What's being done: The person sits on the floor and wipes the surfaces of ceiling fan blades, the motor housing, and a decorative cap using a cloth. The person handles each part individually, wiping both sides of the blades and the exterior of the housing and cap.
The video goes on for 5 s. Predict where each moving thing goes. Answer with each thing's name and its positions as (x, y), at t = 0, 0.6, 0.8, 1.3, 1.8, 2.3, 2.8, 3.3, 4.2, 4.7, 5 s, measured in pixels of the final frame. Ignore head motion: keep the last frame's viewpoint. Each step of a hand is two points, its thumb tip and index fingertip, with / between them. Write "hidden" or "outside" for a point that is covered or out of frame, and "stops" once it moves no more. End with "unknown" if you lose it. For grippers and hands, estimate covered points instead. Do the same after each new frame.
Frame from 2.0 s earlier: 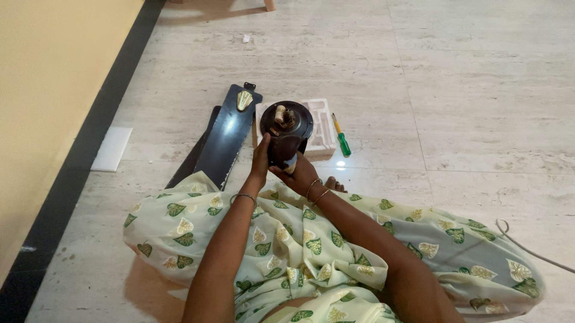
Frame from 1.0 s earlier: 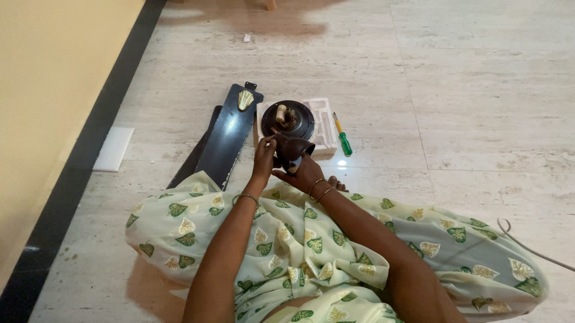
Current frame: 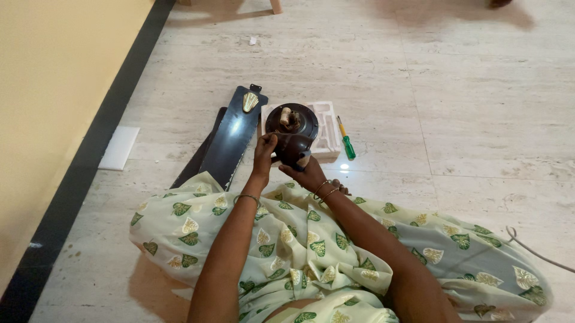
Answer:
blue and beige checked cloth: (303, 161) (305, 161) (301, 165) (300, 165) (293, 173) (294, 172) (296, 166) (286, 177) (289, 174) stops
left hand: (273, 137)/(276, 134) (280, 139)/(283, 139) (279, 140)/(283, 136) (279, 141)/(276, 142) (278, 141)/(275, 141) (278, 141)/(283, 142) (275, 140)/(283, 141) (275, 143)/(282, 144) (281, 142)/(288, 144) stops
right hand: (280, 168)/(285, 157) (281, 166)/(285, 166) (279, 176)/(284, 159) (278, 175)/(284, 161) (290, 174)/(288, 158) (278, 180)/(281, 162) (282, 176)/(281, 163) (295, 175)/(293, 166) (288, 179)/(288, 161) (280, 184)/(280, 171) (283, 179)/(284, 166)

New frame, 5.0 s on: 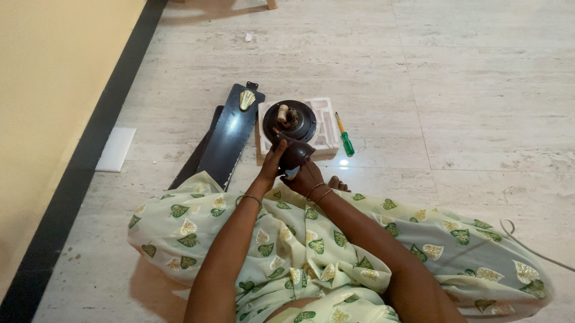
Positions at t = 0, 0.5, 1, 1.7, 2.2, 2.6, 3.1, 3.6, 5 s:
dark brown cone-shaped fan cap: (293, 153) (287, 157) (290, 157) (287, 158) (287, 156) (284, 156) (287, 155) (282, 154) (391, 150)
blue and beige checked cloth: (291, 172) (296, 166) (291, 173) (294, 169) (292, 170) (296, 167) (285, 177) (291, 171) (395, 169)
left hand: (283, 143)/(287, 142) (275, 142)/(287, 144) (279, 143)/(288, 145) (273, 140)/(287, 145) (272, 140)/(286, 142) (267, 140)/(283, 141) (271, 140)/(283, 142) (265, 138)/(280, 138) (297, 157)/(300, 162)
right hand: (282, 178)/(283, 166) (275, 180)/(278, 173) (277, 180)/(280, 169) (275, 180)/(280, 175) (274, 179)/(277, 169) (274, 175)/(279, 174) (279, 180)/(280, 164) (274, 178)/(279, 157) (397, 159)/(398, 165)

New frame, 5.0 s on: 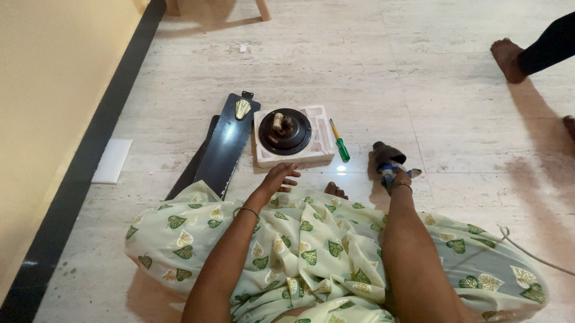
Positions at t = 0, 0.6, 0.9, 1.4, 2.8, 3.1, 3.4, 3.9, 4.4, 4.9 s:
dark brown cone-shaped fan cap: (387, 154) (390, 137) (385, 142) (386, 133) (396, 122) (396, 129) (391, 135) stops
blue and beige checked cloth: (392, 174) (378, 146) (370, 160) (386, 121) (367, 130) (388, 121) (397, 137) (409, 150) (382, 132) (348, 154)
left hand: (293, 164)/(296, 169) (294, 165)/(295, 169) (294, 167)/(294, 171) (293, 172)/(294, 176) (298, 195)/(296, 195) (293, 190)/(290, 188) (293, 187)/(290, 184) (293, 189)/(287, 186) (290, 193)/(283, 185) (281, 189)/(274, 180)
right hand: (393, 164)/(395, 169) (378, 152)/(392, 135) (367, 165)/(374, 150) (383, 126)/(389, 116) (364, 135)/(372, 129) (380, 132)/(396, 119) (389, 138)/(400, 132) (405, 144)/(406, 147) (378, 139)/(391, 122) (347, 156)/(356, 157)

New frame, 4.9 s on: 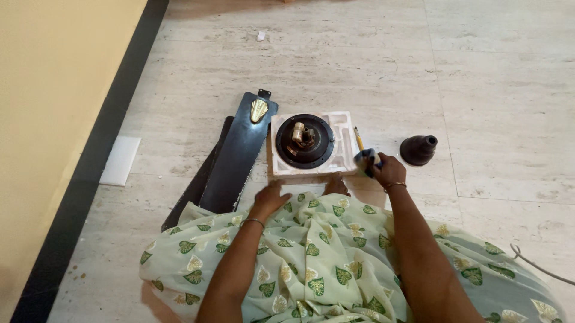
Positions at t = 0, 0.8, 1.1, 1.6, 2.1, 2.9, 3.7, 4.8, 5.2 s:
blue and beige checked cloth: (367, 161) (367, 181) (368, 183) (367, 183) (368, 183) (369, 184) (369, 186) (369, 184) (372, 182)
dark fan blade with gold ornament: (237, 153) (248, 151) (240, 150) (229, 153) (236, 158) (243, 160) (218, 181) stops
left hand: (291, 197)/(283, 185) (239, 175)/(229, 169) (228, 161)/(226, 156) (214, 165)/(218, 159) (226, 186)/(225, 175) (257, 181)/(226, 156) (227, 203)/(211, 163) (265, 186)/(241, 147) (264, 187)/(238, 151)
right hand: (366, 163)/(375, 163) (369, 164)/(376, 170) (369, 162)/(376, 171) (369, 164)/(375, 173) (370, 164)/(375, 172) (369, 163)/(374, 171) (370, 168)/(376, 175) (373, 164)/(382, 166) (307, 153)/(318, 128)

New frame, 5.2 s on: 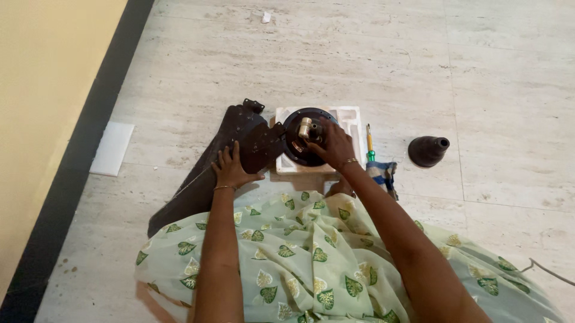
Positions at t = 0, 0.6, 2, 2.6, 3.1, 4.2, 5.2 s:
dark fan blade with gold ornament: (218, 179) (217, 178) (202, 167) (202, 163) (210, 134) (202, 155) (199, 158)
round black fan motor housing: (311, 136) (309, 141) (307, 151) stops
white foam packing tray: (320, 140) (319, 145) (316, 154) (318, 153) (316, 151) stops
left hand: (262, 180)/(235, 141) (257, 178)/(233, 139) (237, 183)/(246, 145) (270, 172)/(274, 144) (275, 160)/(278, 140) (283, 160)/(278, 142) (279, 160)/(274, 143)
right hand: (309, 146)/(322, 120) (298, 146)/(302, 125) (297, 158)/(298, 137) (299, 156)/(300, 137) (298, 156)/(300, 132) (299, 160)/(301, 128) (397, 189)/(405, 199)

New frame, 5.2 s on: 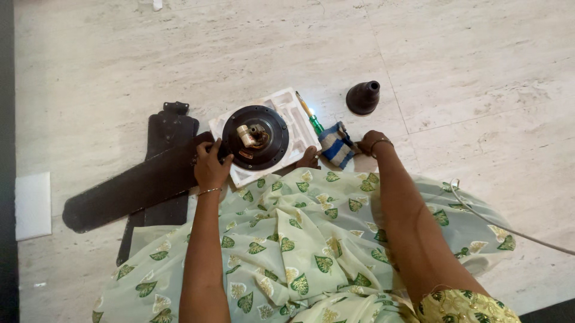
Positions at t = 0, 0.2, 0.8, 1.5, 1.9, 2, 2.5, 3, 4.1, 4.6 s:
small metal screws: hidden hidden (411, 190) (376, 156) (379, 149) (381, 143) (377, 156) (377, 160) (368, 167) (368, 167)
right hand: (356, 145)/(365, 152) (381, 137)/(391, 135) (413, 205)/(422, 200) (377, 162)/(384, 164) (383, 146)/(386, 144) (380, 143)/(383, 139) (382, 143)/(382, 141) (375, 161)/(381, 154) (343, 111)/(340, 113) (240, 130)/(236, 133)

